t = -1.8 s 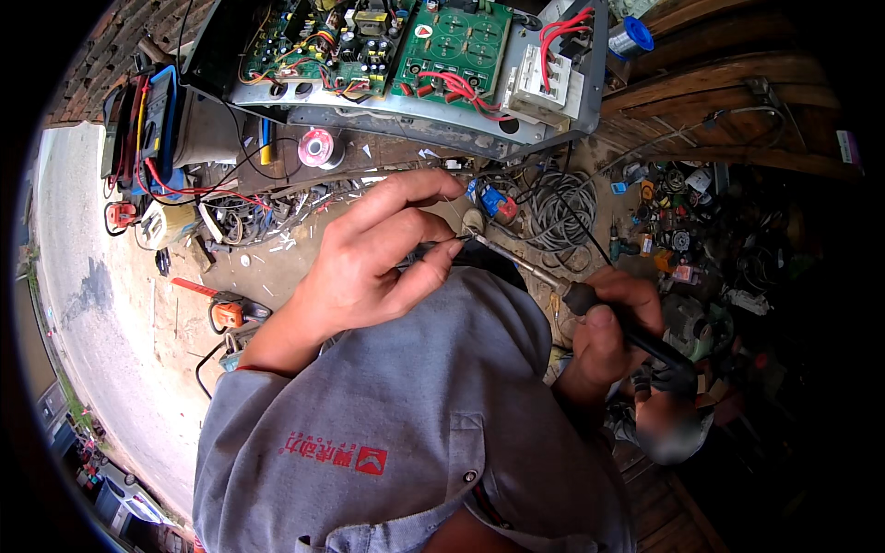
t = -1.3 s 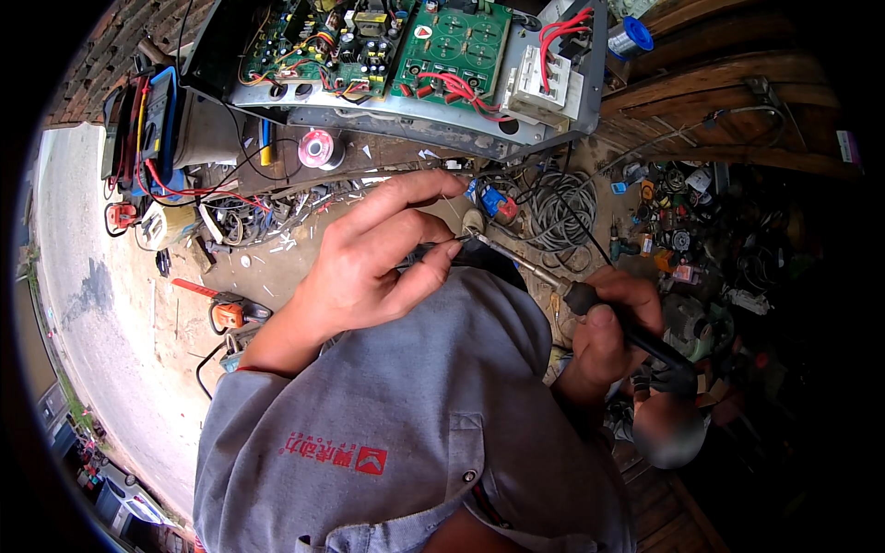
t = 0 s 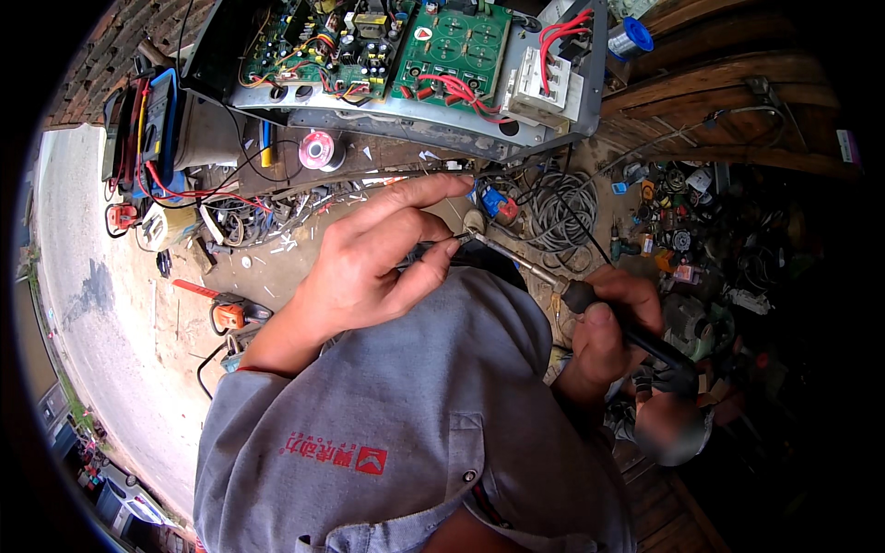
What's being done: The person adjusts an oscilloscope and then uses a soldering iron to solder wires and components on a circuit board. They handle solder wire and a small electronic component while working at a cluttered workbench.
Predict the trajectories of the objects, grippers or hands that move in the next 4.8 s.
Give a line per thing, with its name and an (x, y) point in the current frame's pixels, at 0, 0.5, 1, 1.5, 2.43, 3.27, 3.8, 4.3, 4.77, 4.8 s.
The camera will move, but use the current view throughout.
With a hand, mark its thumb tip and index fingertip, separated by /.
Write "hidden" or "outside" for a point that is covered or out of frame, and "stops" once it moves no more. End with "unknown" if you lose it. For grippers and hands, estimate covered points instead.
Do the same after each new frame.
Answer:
black-handled soldering iron: (579, 296) (580, 296) (579, 294) (587, 293) (554, 286) stops
short black wire lead: (431, 245) (432, 245) (431, 243) (430, 240) (424, 218) (424, 222) (428, 222) stops
thin silver solder wire: (458, 216) (458, 216) (457, 214) (450, 205) (438, 189) (440, 194) stops
left hand: (442, 244)/(438, 240) (443, 243)/(436, 240) (444, 240)/(440, 236) (442, 241)/(435, 237) (433, 218)/(421, 212) (428, 222)/(420, 225) (440, 221)/(424, 220) stops
right hand: (590, 315)/(605, 287) (590, 312)/(603, 287) (588, 313)/(602, 285) (595, 314)/(609, 284) (551, 310)/(579, 284) stops

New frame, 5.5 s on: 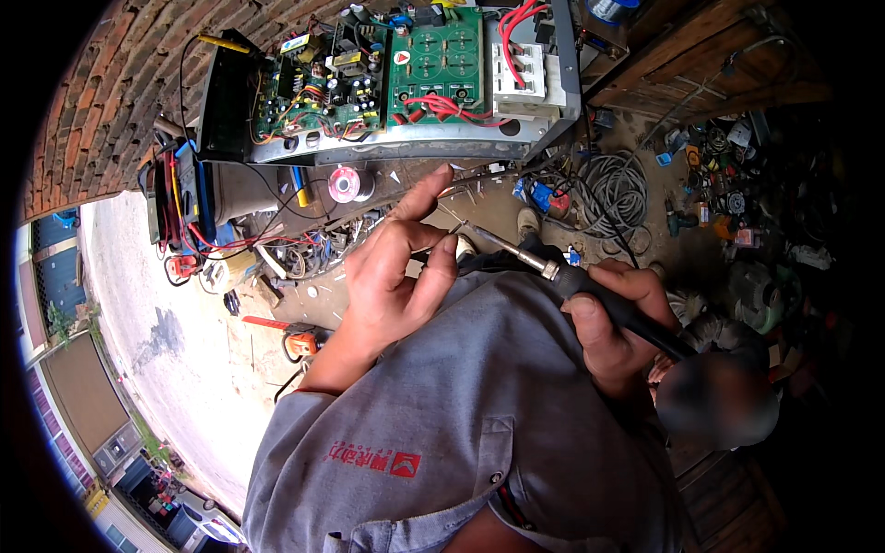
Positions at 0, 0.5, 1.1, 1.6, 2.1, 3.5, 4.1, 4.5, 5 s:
black-handled soldering iron: (571, 282) (572, 283) (572, 281) (592, 280) (576, 282) (568, 282) (568, 281) (569, 279) (585, 281)
right hand: (570, 306)/(598, 276) (570, 307)/(597, 276) (570, 304)/(597, 275) (588, 305)/(613, 275) (576, 304)/(601, 276) (567, 302)/(592, 274) (566, 300)/(593, 272) (567, 298)/(593, 270) (582, 302)/(607, 271)

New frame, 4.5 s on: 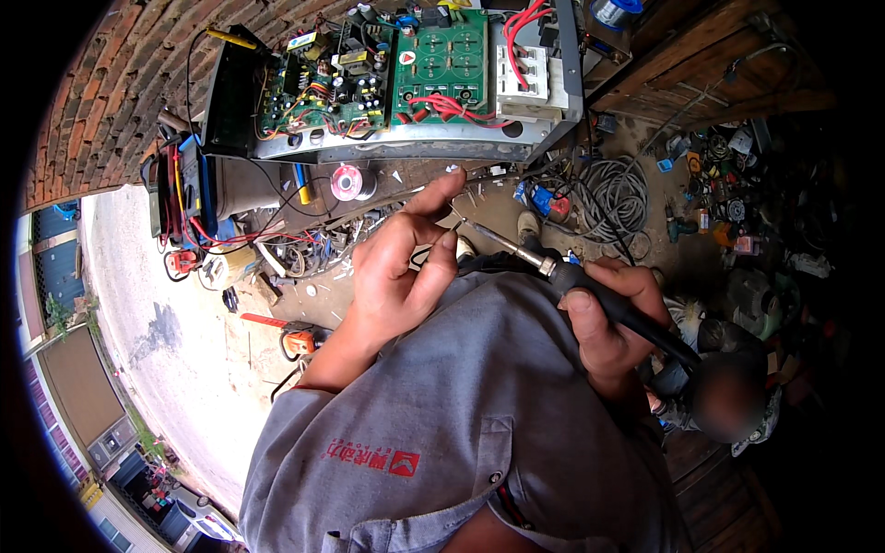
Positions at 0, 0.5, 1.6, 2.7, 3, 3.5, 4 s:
black-handled soldering iron: (568, 279) (584, 281) (633, 184) (675, 209) (659, 209) (636, 215) (736, 210)
short black wire lead: (438, 242) (433, 242) (479, 247) (598, 232) (592, 246) (587, 237) (588, 218)
gray oscilloscope probe: hidden hidden hidden (631, 172) (635, 178) (620, 207) (629, 213)
left hand: (446, 233)/(442, 238) (443, 232)/(439, 237) (487, 247)/(482, 242) (603, 201)/(602, 206) (600, 186)/(604, 202) (588, 221)/(591, 231) (582, 234)/(594, 235)
right hand: (566, 298)/(592, 271) (581, 302)/(606, 272) (621, 168)/(630, 163) (629, 231)/(664, 217) (615, 235)/(646, 221) (598, 217)/(621, 201) (658, 253)/(708, 225)

